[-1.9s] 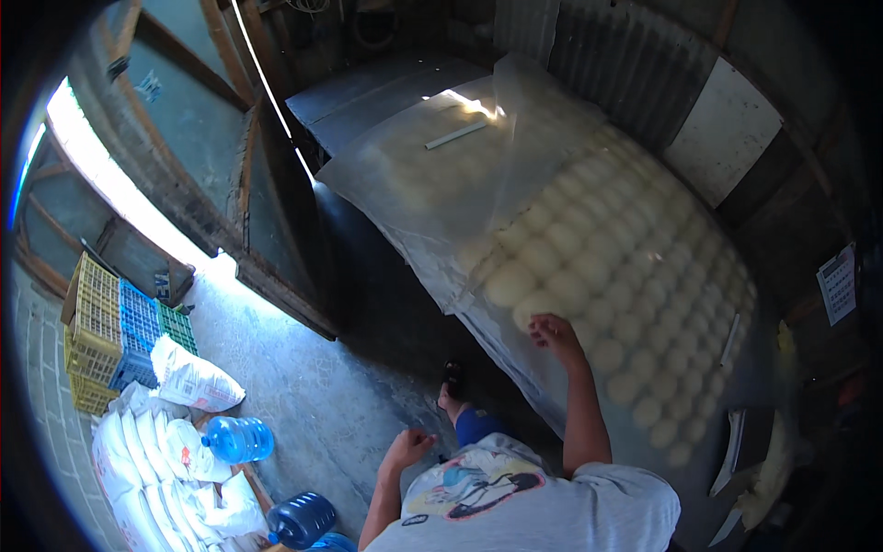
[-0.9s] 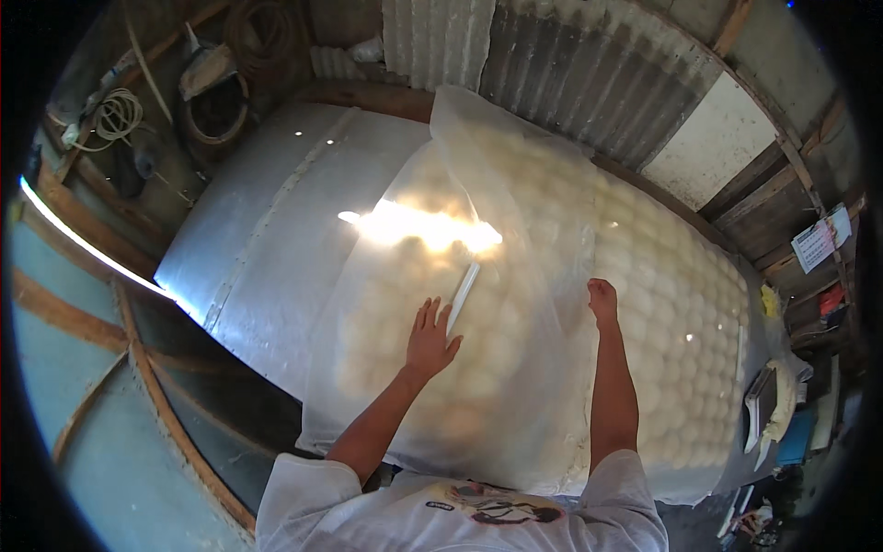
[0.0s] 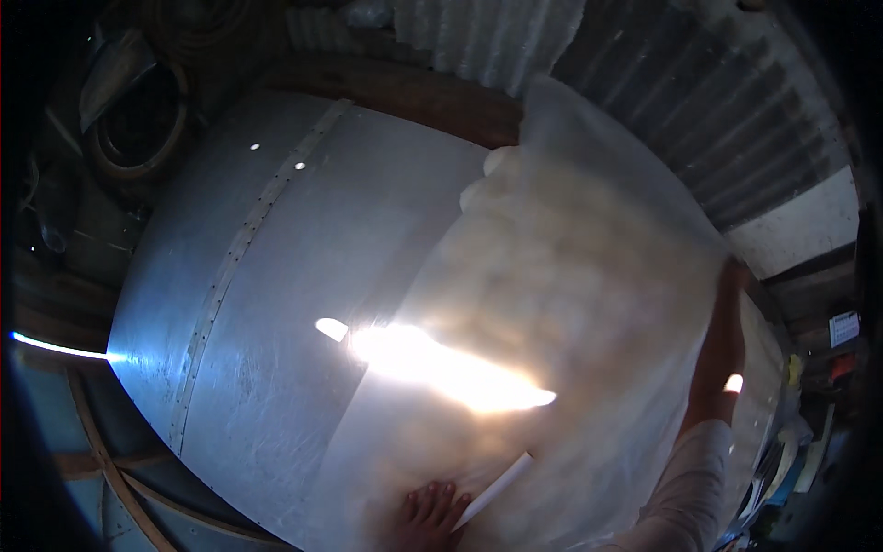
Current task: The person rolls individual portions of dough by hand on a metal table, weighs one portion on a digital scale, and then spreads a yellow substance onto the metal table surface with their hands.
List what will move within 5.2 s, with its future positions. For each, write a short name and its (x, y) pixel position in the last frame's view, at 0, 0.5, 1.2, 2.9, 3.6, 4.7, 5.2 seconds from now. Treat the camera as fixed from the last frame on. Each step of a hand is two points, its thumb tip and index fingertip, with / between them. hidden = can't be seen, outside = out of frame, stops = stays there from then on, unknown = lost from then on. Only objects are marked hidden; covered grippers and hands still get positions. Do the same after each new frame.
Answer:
translucent plastic cover sheet: (531, 338) (531, 346) (529, 345) (551, 455) stops
left hand: (462, 530)/(462, 496) (451, 529)/(450, 497) (457, 539)/(451, 504) (605, 533)/(619, 521) outside (726, 502)/(718, 491) (721, 520)/(722, 517)
right hand: (704, 245)/(716, 247) (479, 185)/(490, 138) (524, 139)/(524, 138) outside outside outside (789, 457)/(788, 455)

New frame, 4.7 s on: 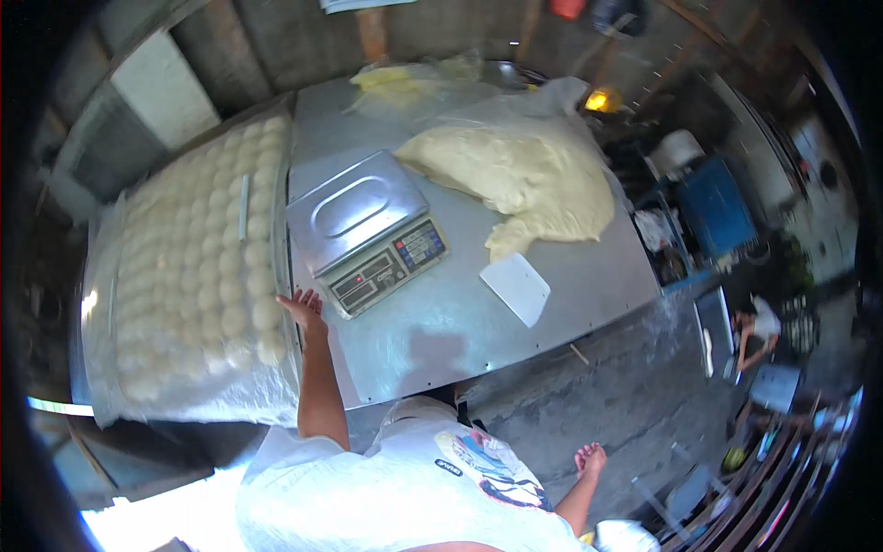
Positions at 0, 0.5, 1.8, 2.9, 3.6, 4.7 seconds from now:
clear plastic smeared with yellow margarine: (390, 83) (390, 83) (372, 72) (299, 243) (113, 330) (99, 312)
crumpled plastic bag of yellow margarine: hidden hidden hidden (311, 337) (133, 383) (100, 322)
left hand: (279, 300)/(306, 294) (370, 337)/(354, 331) (367, 341)/(351, 340) (361, 515)/(361, 514) (360, 529)/(365, 529) (146, 475)/(147, 478)
right hand: (593, 443)/(587, 443) (504, 146)/(501, 146) (399, 65)/(393, 58) (321, 265)/(323, 247) (118, 337)/(119, 325) (101, 310)/(99, 297)

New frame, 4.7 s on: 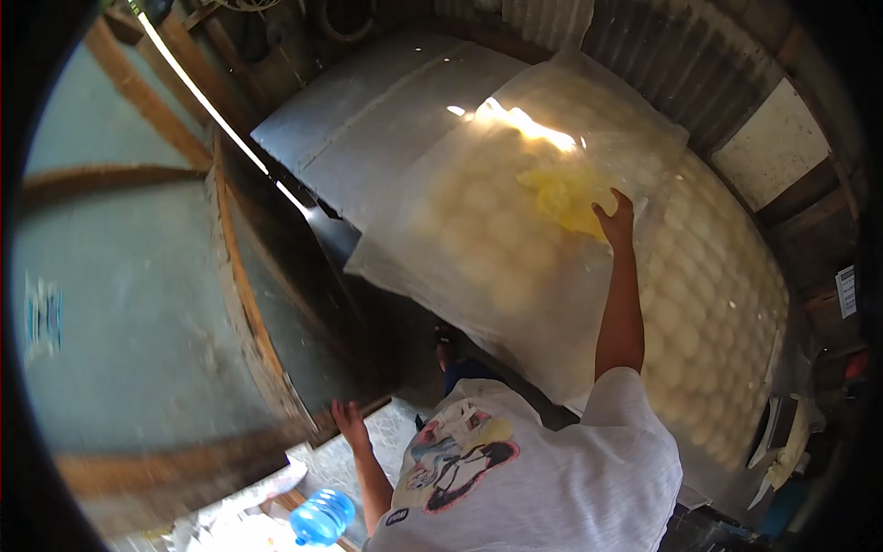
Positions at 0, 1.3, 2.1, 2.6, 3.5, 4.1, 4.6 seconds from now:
clear plastic smeared with yellow margarine: (568, 190) (462, 46) (377, 108) (315, 26) (365, 99) (431, 70) (372, 95)
left hand: (355, 408)/(342, 403) (316, 230)/(312, 242) (334, 104)/(337, 113) (320, 30)/(326, 25) (362, 98)/(368, 86) (434, 55)/(437, 47) (374, 88)/(378, 78)
right hand: (590, 204)/(605, 190) (497, 12)/(505, 13) (444, 95)/(445, 97) (385, 84)/(390, 88) (366, 92)/(375, 82) (439, 58)/(449, 48) (373, 88)/(386, 80)

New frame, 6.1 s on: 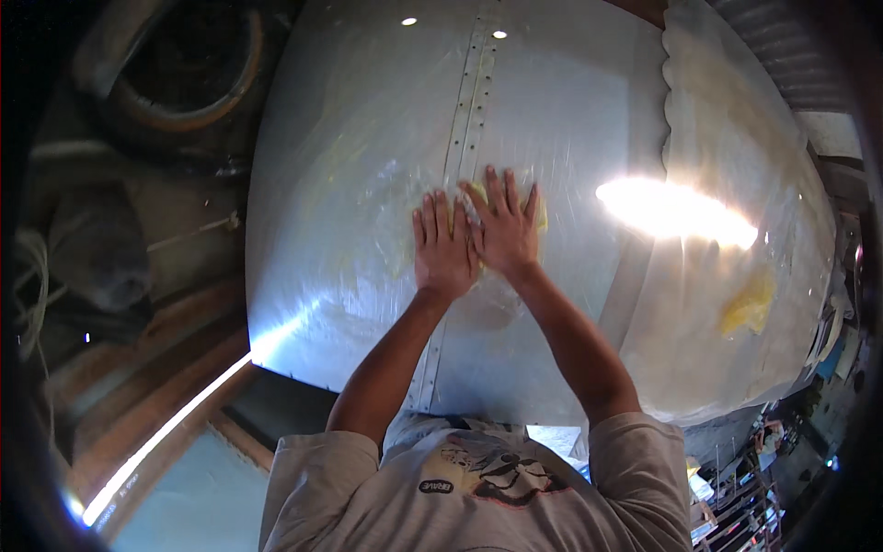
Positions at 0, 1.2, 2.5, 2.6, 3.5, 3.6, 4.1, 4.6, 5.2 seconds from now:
clear plastic smeared with yellow margarine: (490, 235) (535, 168) (503, 330) (515, 322) (579, 311) (628, 261) (791, 166) (751, 282) (800, 236)
left hand: (470, 239)/(457, 200) (511, 162)/(508, 125) (486, 394)/(497, 355) (492, 368)/(499, 325) (520, 310)/(532, 306) (570, 308)/(580, 303) (774, 188)/(766, 189) (729, 287)/(738, 284) (816, 214)/(817, 203)
right hand: (475, 216)/(468, 183) (519, 159)/(531, 129) (495, 320)/(505, 285) (528, 289)/(548, 255) (657, 330)/(650, 319) (676, 361)/(669, 347) (693, 432)/(692, 420) (681, 430)/(679, 418) (677, 435)/(676, 424)

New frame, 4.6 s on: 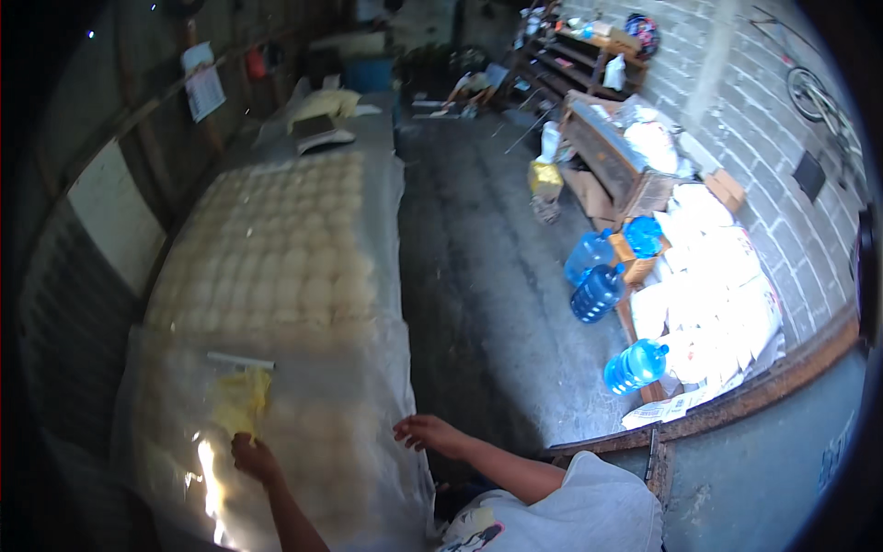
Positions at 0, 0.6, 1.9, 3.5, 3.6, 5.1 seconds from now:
clear plastic smeared with yellow margarine: (237, 414) (166, 411) (135, 508) outside outside outside
left hand: (253, 441)/(245, 435) (139, 427)/(134, 418) unknown
right hand: (403, 427)/(395, 430) (410, 430)/(402, 434) (360, 468)/(348, 469) outside outside outside

